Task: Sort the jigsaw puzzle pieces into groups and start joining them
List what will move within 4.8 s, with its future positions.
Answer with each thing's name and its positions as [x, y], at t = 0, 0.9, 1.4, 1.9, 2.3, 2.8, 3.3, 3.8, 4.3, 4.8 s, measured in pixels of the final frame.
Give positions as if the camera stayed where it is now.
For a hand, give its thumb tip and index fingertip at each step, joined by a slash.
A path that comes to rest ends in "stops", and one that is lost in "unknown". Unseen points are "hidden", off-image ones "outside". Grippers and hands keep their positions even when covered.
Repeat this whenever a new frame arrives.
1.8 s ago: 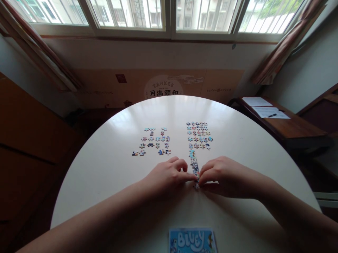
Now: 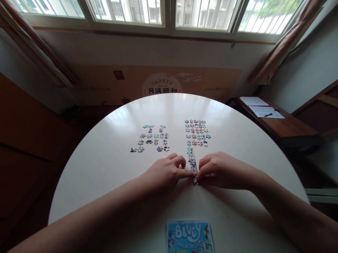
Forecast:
left hand: [183, 175]/[196, 178] [183, 175]/[196, 177] [180, 173]/[196, 176] [185, 175]/[197, 181] [186, 174]/[199, 182] [150, 142]/[159, 147] [119, 129]/[126, 130] [118, 127]/[126, 129] [124, 128]/[134, 130] [128, 134]/[140, 132]
right hand: [200, 182]/[197, 185] [201, 182]/[198, 185] [207, 178]/[201, 181] [203, 179]/[209, 179] [202, 179]/[209, 178] [202, 170]/[218, 168] [199, 169]/[214, 168] [197, 170]/[211, 170] [196, 170]/[210, 171] [195, 170]/[208, 172]

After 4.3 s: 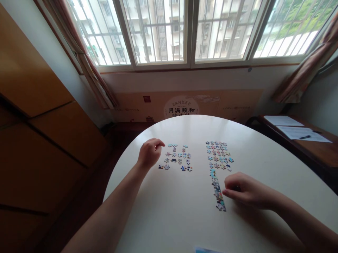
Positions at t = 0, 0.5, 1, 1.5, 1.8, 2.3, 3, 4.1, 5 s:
small pinkish jigsaw piece: [168, 155] [168, 155] [169, 153] [164, 152] [165, 152] [205, 177] [218, 194] [232, 208] [225, 212]
left hand: [158, 146]/[165, 147] [159, 150]/[167, 149] [168, 152]/[170, 152] [165, 153]/[164, 154] [165, 154]/[163, 153] [208, 177]/[205, 172] [221, 198]/[216, 194] [213, 198]/[219, 200] [216, 206]/[224, 208]
right hand: [222, 192]/[238, 196] [221, 193]/[235, 197] [221, 190]/[236, 194] [223, 188]/[240, 193] [225, 190]/[238, 195] [226, 192]/[223, 191] [226, 205]/[221, 204] [241, 212]/[234, 214] [232, 217]/[226, 219]

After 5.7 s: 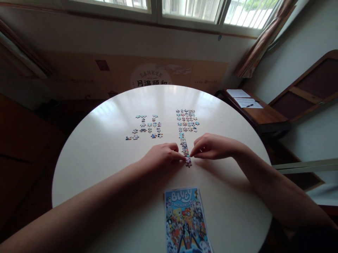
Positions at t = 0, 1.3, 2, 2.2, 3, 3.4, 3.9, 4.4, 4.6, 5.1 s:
left hand: [181, 160]/[188, 162] [178, 161]/[190, 164] [172, 152]/[177, 156] [165, 146]/[168, 153] [160, 153]/[163, 160] [159, 147]/[162, 155] [158, 144]/[163, 151] [157, 143]/[162, 149] [156, 142]/[162, 148] [146, 132]/[154, 137]
right hand: [196, 158]/[190, 162] [196, 157]/[191, 164] [198, 149]/[192, 152] [195, 151]/[198, 153] [195, 154]/[206, 150] [195, 155]/[207, 151] [193, 155]/[209, 149] [193, 153]/[209, 149] [193, 152]/[209, 148] [192, 149]/[208, 146]

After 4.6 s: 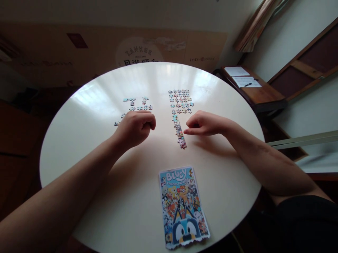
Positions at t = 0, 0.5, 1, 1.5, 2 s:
left hand: [145, 126]/[152, 132] [131, 115]/[141, 120] [93, 96]/[97, 93] [103, 101]/[109, 99] [101, 100]/[109, 96]
right hand: [185, 134]/[202, 129] [185, 131]/[200, 127] [185, 124]/[202, 123] [183, 122]/[200, 123] [190, 115]/[194, 129]

